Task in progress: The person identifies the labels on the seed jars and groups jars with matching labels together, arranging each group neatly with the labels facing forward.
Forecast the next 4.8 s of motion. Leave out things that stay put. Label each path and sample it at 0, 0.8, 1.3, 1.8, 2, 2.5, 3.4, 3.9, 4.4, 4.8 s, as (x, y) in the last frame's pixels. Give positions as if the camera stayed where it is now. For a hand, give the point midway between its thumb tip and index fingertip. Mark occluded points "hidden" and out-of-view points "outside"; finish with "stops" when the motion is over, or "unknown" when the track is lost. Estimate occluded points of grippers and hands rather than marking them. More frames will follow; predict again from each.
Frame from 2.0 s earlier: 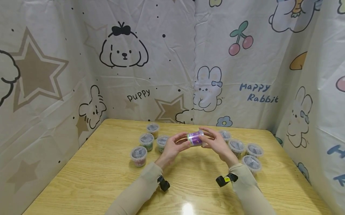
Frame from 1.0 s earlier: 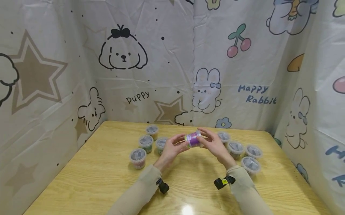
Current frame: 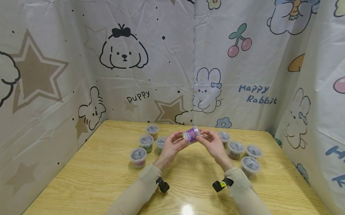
seed jar with purple label: (191, 135) (185, 145) (179, 148) (170, 151) (167, 153) (161, 158) (158, 160) stops
left hand: (185, 135) (184, 135) (177, 142) (167, 147) (163, 150) (157, 157) (154, 160) (158, 154) (169, 148) (182, 150)
right hand: (197, 135) (190, 141) (183, 143) (174, 148) (171, 150) (166, 157) (164, 160) (165, 157) (182, 150) (195, 147)

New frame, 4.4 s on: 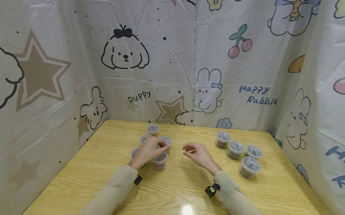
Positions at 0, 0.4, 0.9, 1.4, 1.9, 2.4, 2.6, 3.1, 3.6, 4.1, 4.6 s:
seed jar with purple label: (250, 167) (250, 167) (250, 167) (250, 167) (250, 167) (247, 167) (245, 167) (234, 164) (222, 158) (210, 153) (203, 151)
left hand: (169, 148) (183, 149) (201, 153) (220, 156) (233, 161) (239, 161) (240, 164) (229, 164) (219, 156) (208, 149) (201, 144)
right hand: (182, 150) (195, 147) (216, 146) (238, 147) (251, 155) (249, 160) (246, 160) (237, 161) (228, 158) (216, 154) (208, 150)

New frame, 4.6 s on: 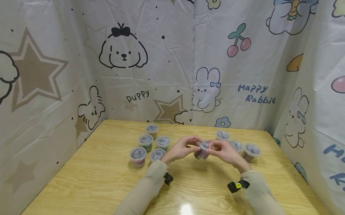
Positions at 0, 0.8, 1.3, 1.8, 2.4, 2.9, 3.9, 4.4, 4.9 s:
seed jar with purple label: (203, 150) (200, 138) (199, 139) (199, 141) (199, 138) (199, 139) (197, 137) (195, 135) (195, 134)
left hand: (200, 143) (195, 138) (193, 136) (192, 137) (193, 136) (192, 137) (189, 136) stops
right hand: (207, 150) (206, 137) (205, 140) (203, 137) stops

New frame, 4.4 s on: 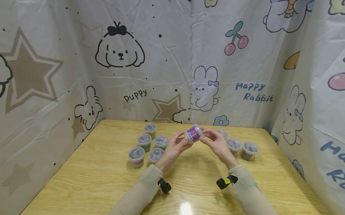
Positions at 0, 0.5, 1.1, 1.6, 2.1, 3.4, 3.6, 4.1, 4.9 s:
seed jar with purple label: (194, 134) (193, 133) (190, 135) (184, 133) (177, 129) (166, 129) (167, 130) (170, 132) (177, 144)
left hand: (186, 134) (186, 134) (185, 129) (184, 125) (175, 127) (162, 128) (161, 130) (164, 131) (173, 145)
right hand: (200, 135) (200, 134) (197, 133) (190, 130) (181, 127) (168, 131) (168, 132) (172, 133) (181, 145)

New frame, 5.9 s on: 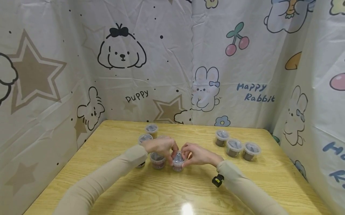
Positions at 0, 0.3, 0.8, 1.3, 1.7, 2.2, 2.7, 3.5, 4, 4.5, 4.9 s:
seed jar with yellow label: (251, 151) (251, 151) (251, 151) (251, 151) (251, 151) (251, 151) (250, 152) (248, 161) (240, 159) (228, 150) (215, 144)
left hand: (172, 160) (173, 160) (194, 147) (207, 145) (217, 148) (233, 150) (244, 153) (243, 156) (237, 153) (226, 147) (215, 136)
right hand: (183, 161) (183, 161) (201, 144) (224, 139) (234, 141) (244, 146) (244, 148) (244, 155) (235, 152) (226, 145) (216, 139)

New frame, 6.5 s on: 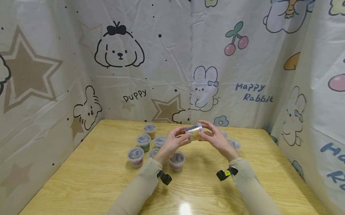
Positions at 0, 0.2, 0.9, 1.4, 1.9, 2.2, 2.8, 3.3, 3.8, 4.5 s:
seed jar with yellow label: (195, 133) (193, 132) (191, 130) (191, 129) (189, 127) (187, 126) (178, 126) (172, 127) (167, 128) (166, 131)
left hand: (189, 130) (187, 129) (185, 128) (184, 128) (182, 128) (180, 127) (176, 121) (170, 126) (165, 128) (160, 130)
right hand: (198, 126) (196, 128) (194, 126) (194, 126) (195, 129) (193, 128) (184, 126) (176, 127) (171, 128) (169, 132)

